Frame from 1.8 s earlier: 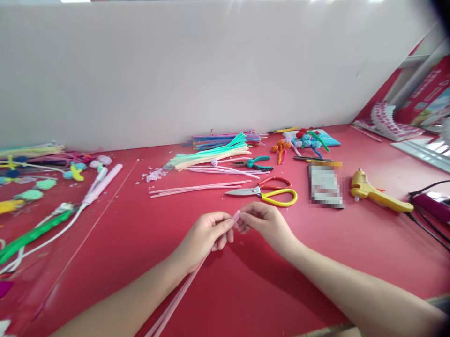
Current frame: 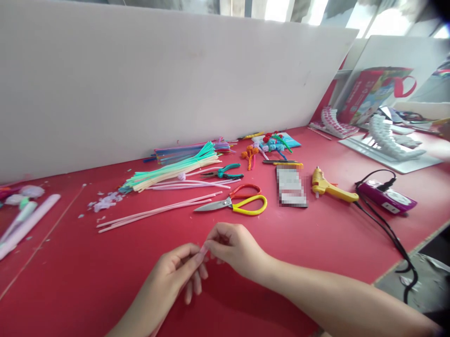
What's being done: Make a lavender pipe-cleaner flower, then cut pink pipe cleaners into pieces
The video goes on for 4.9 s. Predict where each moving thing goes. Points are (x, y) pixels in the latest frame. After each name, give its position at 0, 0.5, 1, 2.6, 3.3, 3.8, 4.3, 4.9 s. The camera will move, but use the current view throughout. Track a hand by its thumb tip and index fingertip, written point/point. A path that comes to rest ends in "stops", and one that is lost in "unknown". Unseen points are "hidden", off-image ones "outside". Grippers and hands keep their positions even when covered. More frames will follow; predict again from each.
bunch of pink pipe cleaners: (175, 301) (172, 301) (169, 303) (167, 305) (207, 263) (204, 262) (185, 285) (153, 324)
yellow and red scissors: (233, 203) (233, 203) (233, 203) (218, 210) (210, 236) (206, 240) (200, 245) (245, 244)
left hand: (205, 251)/(204, 269) (204, 251)/(204, 268) (202, 249)/(204, 268) (203, 247)/(205, 260) (213, 258)/(214, 270) unknown
right hand: (211, 245)/(209, 250) (205, 248)/(203, 248) (207, 251)/(201, 252) (234, 218)/(229, 209) (211, 259)/(215, 246) (206, 259)/(217, 243) (209, 267)/(217, 248) (238, 259)/(253, 262)

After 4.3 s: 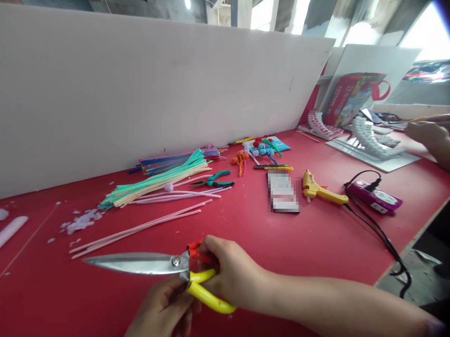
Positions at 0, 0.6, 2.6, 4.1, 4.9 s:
bunch of pink pipe cleaners: (166, 321) outside outside outside outside
yellow and red scissors: (186, 269) (227, 271) (193, 286) (202, 276) (193, 276)
left hand: (205, 284)/(195, 302) (180, 272)/(182, 287) (178, 258)/(186, 269) (189, 267)/(188, 282) (198, 288)/(199, 301)
right hand: (195, 294)/(205, 270) (226, 283)/(244, 283) (203, 303)/(234, 311) (214, 284)/(233, 292) (201, 292)/(207, 288)

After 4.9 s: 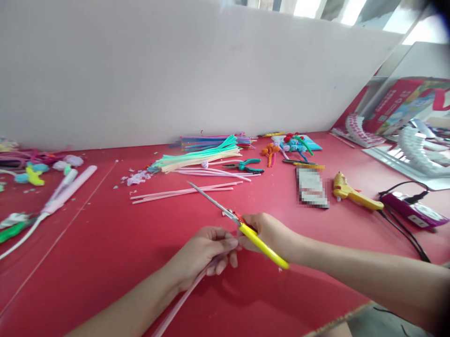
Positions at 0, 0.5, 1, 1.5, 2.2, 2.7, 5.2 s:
bunch of pink pipe cleaners: (197, 281) (196, 280) (195, 282) (200, 269) (211, 249) (212, 247) hidden
yellow and red scissors: (243, 226) (245, 216) (244, 209) (238, 205) (246, 204) (247, 199) (248, 196)
left hand: (239, 239)/(238, 249) (240, 239)/(236, 249) (238, 234)/(231, 248) (230, 227)/(227, 240) (230, 225)/(226, 243) (229, 227)/(224, 243) unknown
right hand: (240, 243)/(244, 243) (249, 236)/(248, 236) (243, 228)/(251, 236) (239, 218)/(247, 220) (248, 212)/(255, 213) (249, 207)/(257, 210) (247, 210)/(255, 209)

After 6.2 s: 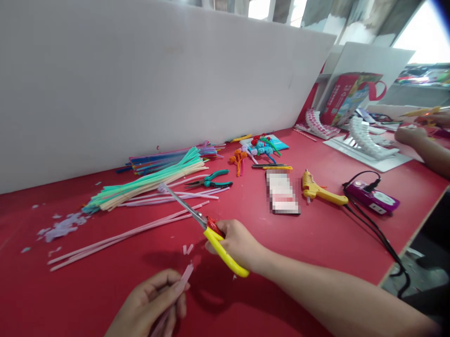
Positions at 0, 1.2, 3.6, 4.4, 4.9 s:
bunch of pink pipe cleaners: (167, 312) outside outside outside outside
yellow and red scissors: (209, 230) (218, 233) (229, 286) (218, 287) (211, 287)
left hand: (188, 279)/(183, 310) (191, 290)/(189, 308) (166, 273)/(170, 287) (179, 279)/(178, 291) (180, 271)/(173, 296)
right hand: (208, 250)/(216, 247) (206, 250)/(215, 253) (223, 310)/(236, 319) unknown

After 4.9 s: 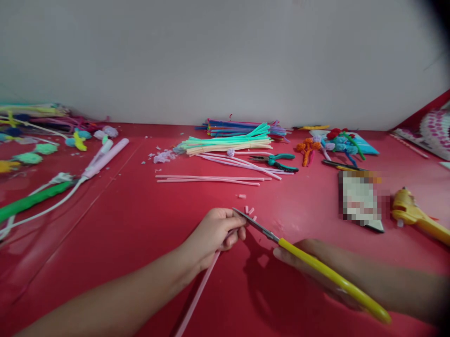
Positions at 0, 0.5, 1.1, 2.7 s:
bunch of pink pipe cleaners: (207, 275) (215, 275) (236, 259) (216, 271)
yellow and red scissors: (282, 242) (268, 218) (263, 227) (275, 215)
left hand: (248, 218)/(244, 233) (262, 237)/(259, 248) (269, 237)/(260, 248) (260, 237)/(257, 249)
right hand: (292, 272)/(313, 280) (257, 241)/(263, 242) (264, 245)/(266, 242) (271, 234)/(277, 237)

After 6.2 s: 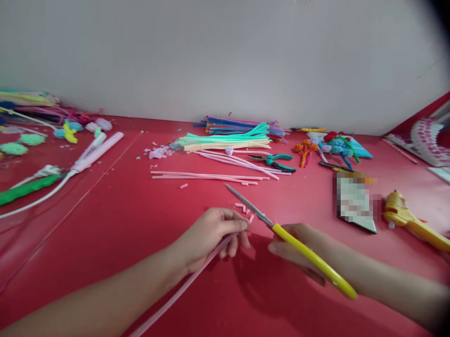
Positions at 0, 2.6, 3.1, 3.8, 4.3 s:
bunch of pink pipe cleaners: (196, 274) (201, 277) (203, 279) (199, 282) (192, 303)
yellow and red scissors: (276, 228) hidden hidden (276, 216) (274, 235)
left hand: (248, 223)/(249, 233) (241, 211)/(243, 222) (240, 213)/(243, 221) (253, 225)/(253, 236) (263, 245)/(263, 258)

